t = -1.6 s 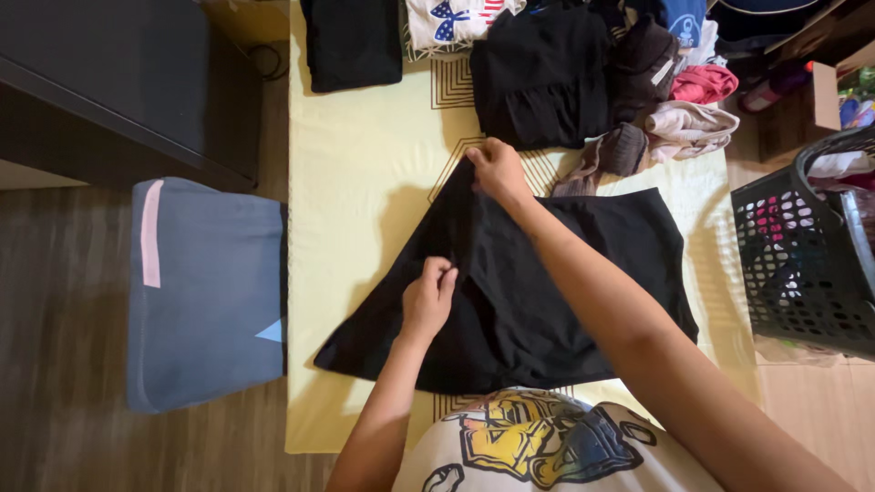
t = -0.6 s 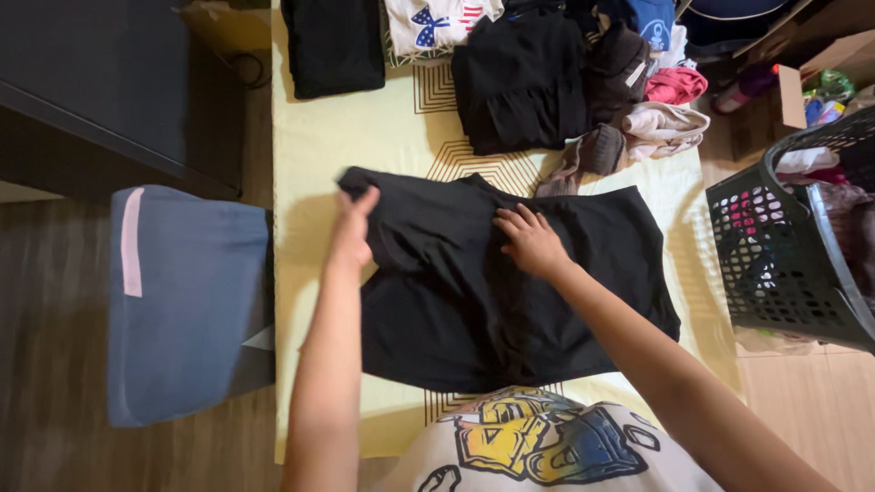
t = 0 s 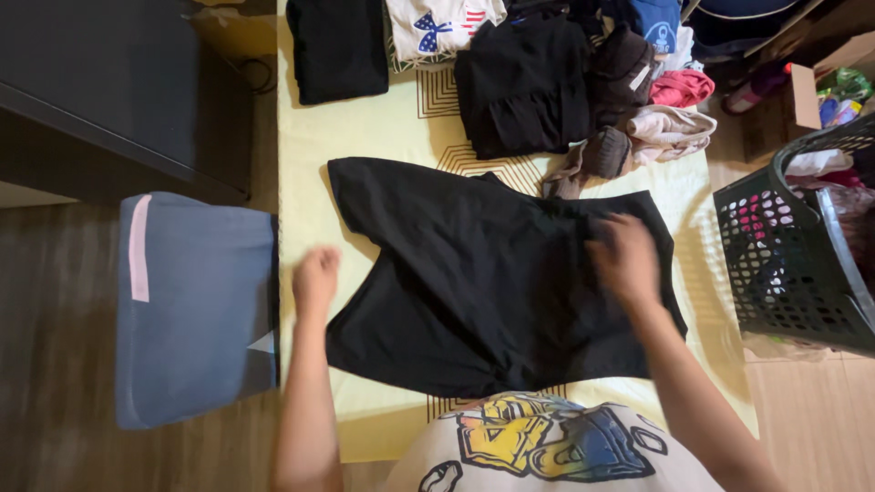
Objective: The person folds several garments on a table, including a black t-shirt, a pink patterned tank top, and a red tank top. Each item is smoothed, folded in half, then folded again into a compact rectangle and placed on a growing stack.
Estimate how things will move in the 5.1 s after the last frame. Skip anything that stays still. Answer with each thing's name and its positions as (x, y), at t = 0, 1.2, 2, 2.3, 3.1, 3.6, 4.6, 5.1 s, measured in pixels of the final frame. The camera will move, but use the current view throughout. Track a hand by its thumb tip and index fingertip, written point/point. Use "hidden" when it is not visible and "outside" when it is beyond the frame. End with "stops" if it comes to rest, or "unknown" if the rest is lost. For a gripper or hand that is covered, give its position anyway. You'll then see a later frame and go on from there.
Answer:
black t-shirt with white lettering: (499, 280) (488, 268) (475, 245) (478, 245) (483, 253) (448, 274) (360, 248) (424, 245)
left hand: (336, 253)/(333, 255) (322, 365)/(310, 358) (327, 288)/(310, 284) (319, 280)/(312, 285) (333, 314)/(326, 291) (201, 281)/(215, 277) outside/(7, 84) outside
right hand: (596, 249)/(605, 226) (682, 300)/(683, 309) (494, 285)/(502, 281) (488, 284)/(496, 279) (565, 232)/(571, 222) (581, 243)/(588, 234) (617, 327)/(606, 302) (853, 264)/(868, 259)

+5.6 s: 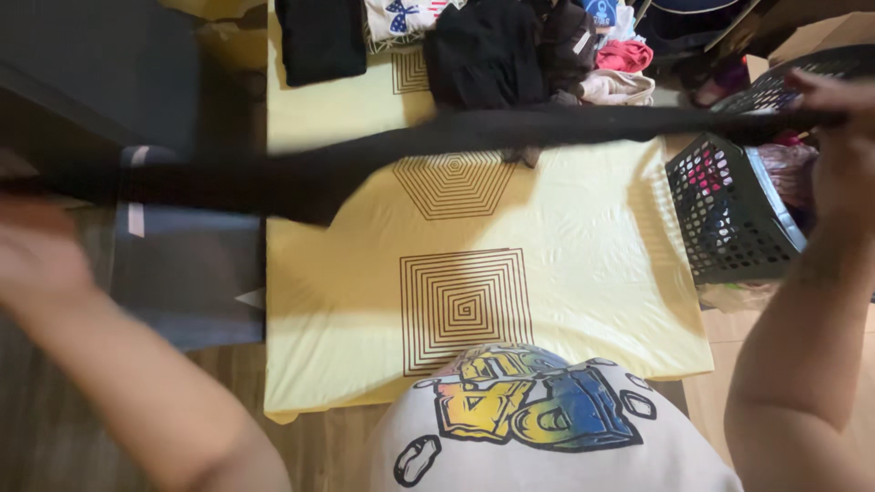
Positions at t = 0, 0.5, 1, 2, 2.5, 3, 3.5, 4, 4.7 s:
black t-shirt with white lettering: (383, 150) (465, 211) (465, 210) (467, 208) (465, 209) (464, 210) (465, 219) stops
left hand: outside/(11, 184) (303, 329)/(306, 320) (305, 322)/(309, 315) (302, 254)/(306, 249) (293, 266)/(293, 265) (334, 245)/(315, 231) (328, 302)/(320, 305) (342, 296)/(327, 286) (323, 251)/(311, 249)
right hand: (825, 97)/(801, 92) (653, 264)/(637, 259) (486, 298)/(485, 273) (495, 248)/(503, 236) (492, 239)/(504, 219) (488, 275)/(485, 262) (507, 310)/(503, 300) (511, 315)/(509, 299) (519, 235)/(528, 216)

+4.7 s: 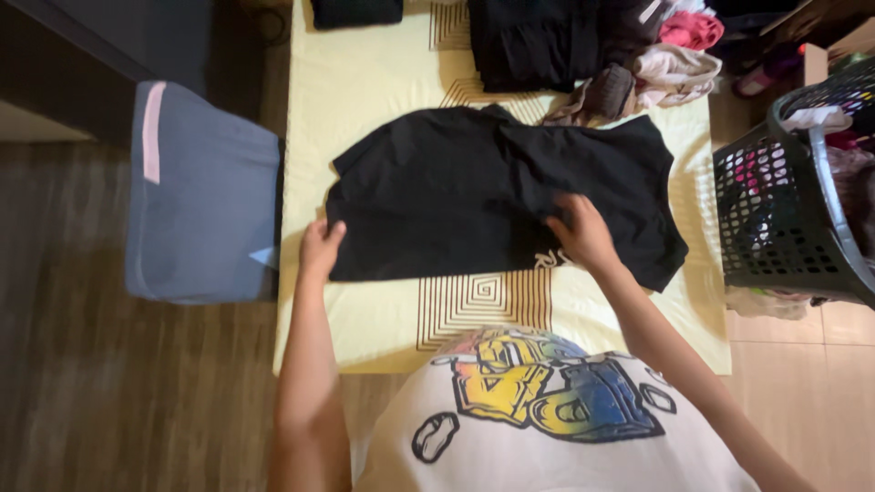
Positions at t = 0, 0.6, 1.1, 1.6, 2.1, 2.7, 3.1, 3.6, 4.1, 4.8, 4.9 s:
black t-shirt with white lettering: (499, 195) (492, 196) (492, 199) (495, 225) (501, 224) (497, 222) (497, 212) stops
left hand: (342, 221)/(329, 218) (335, 261)/(316, 255) (342, 253)/(321, 256) (337, 269)/(322, 258) (384, 260)/(374, 240) (341, 170)/(336, 163) (343, 207)/(350, 205) (326, 150)/(328, 155) (341, 140)/(339, 116) (350, 139)/(348, 125) (349, 140)/(349, 126)
right hand: (550, 222)/(561, 202) (660, 280)/(658, 261) (674, 243)/(679, 250) (663, 267)/(675, 261) (549, 268)/(543, 246) (499, 134)/(486, 122) (505, 113)/(506, 112) (496, 130)/(499, 121) (495, 126)/(503, 116) (513, 128)/(520, 115) (560, 131)/(563, 111)

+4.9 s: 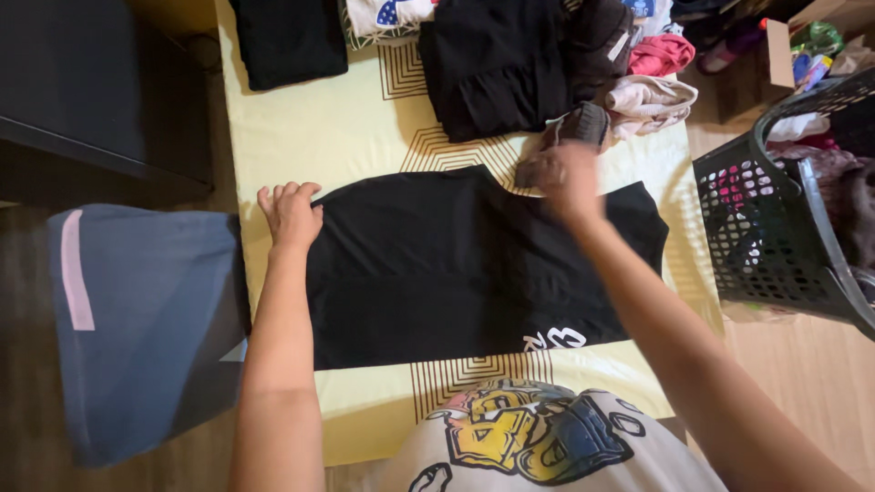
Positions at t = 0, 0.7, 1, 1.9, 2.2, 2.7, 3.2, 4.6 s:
black t-shirt with white lettering: (481, 267) (481, 308) (484, 315) (491, 296) (488, 296) (487, 299) (496, 299) (494, 312)
left hand: (320, 206)/(318, 192) (292, 308)/(299, 308) (329, 354)/(339, 342) (309, 262)/(305, 265) (289, 259)/(289, 262) (328, 281)/(308, 269) (329, 283)/(326, 272) (331, 331)/(300, 326)
right hand: (546, 178)/(548, 159) (671, 251)/(670, 246) (652, 269)/(644, 259) (587, 241)/(589, 227) (645, 231)/(654, 233) (664, 238)/(675, 238) (667, 237)/(674, 233) (492, 348)/(484, 321)

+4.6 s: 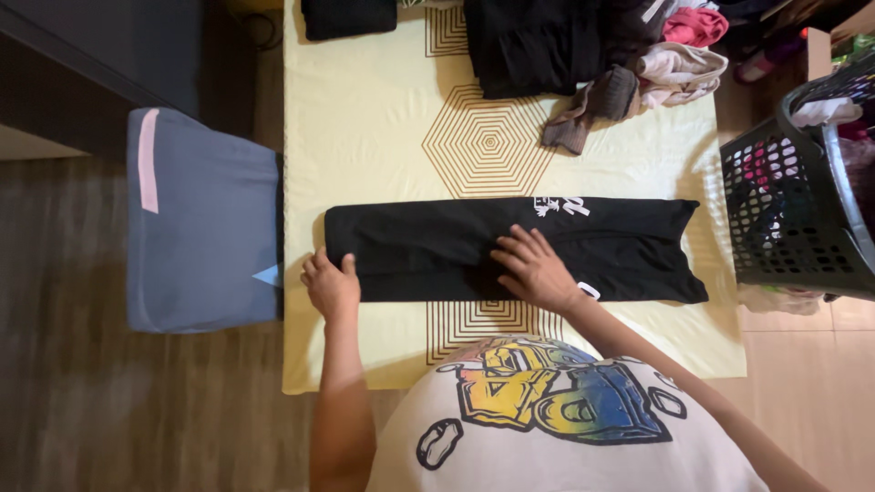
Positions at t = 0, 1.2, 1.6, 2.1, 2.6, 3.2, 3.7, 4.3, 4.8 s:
black t-shirt with white lettering: (506, 250) (556, 241) (557, 243) (554, 244) (554, 242) (561, 245) (565, 245) (541, 244) (568, 235)
left hand: (350, 260)/(323, 251) (487, 260)/(483, 226) (471, 242)/(467, 216) (442, 199)/(438, 196) (441, 220)/(425, 213) (469, 254)/(452, 224) (466, 249)/(440, 238) (461, 238)/(441, 223) (580, 264)/(570, 225)
right hand: (501, 280)/(495, 253) (526, 253)/(541, 248) (531, 233)/(543, 226) (533, 242)/(546, 239) (532, 254)/(549, 245) (544, 251)/(560, 247) (547, 262)/(566, 256) (525, 272)/(539, 233) (623, 228)/(589, 236)

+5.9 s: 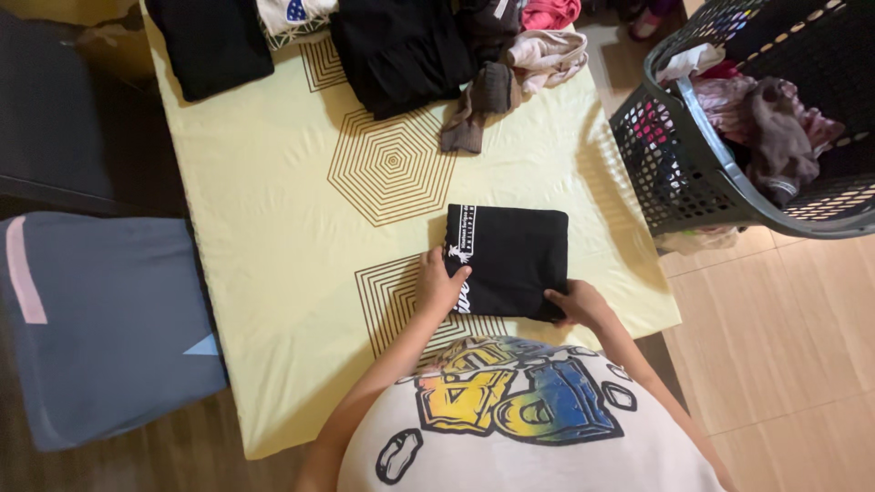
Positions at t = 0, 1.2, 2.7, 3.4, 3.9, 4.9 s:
black t-shirt with white lettering: (507, 261) (449, 236) (282, 79) (294, 92) (290, 90) (276, 106)
left hand: (468, 266)/(439, 245) (463, 287)/(459, 255) (281, 96)/(255, 70) (322, 88)/(312, 64) (254, 86)/(246, 53) (406, 217)/(393, 184)
right hand: (546, 292)/(553, 299) (503, 246)/(508, 242) (315, 122)/(305, 80) (330, 152)/(320, 121) (321, 140)/(308, 113) (444, 239)/(423, 206)

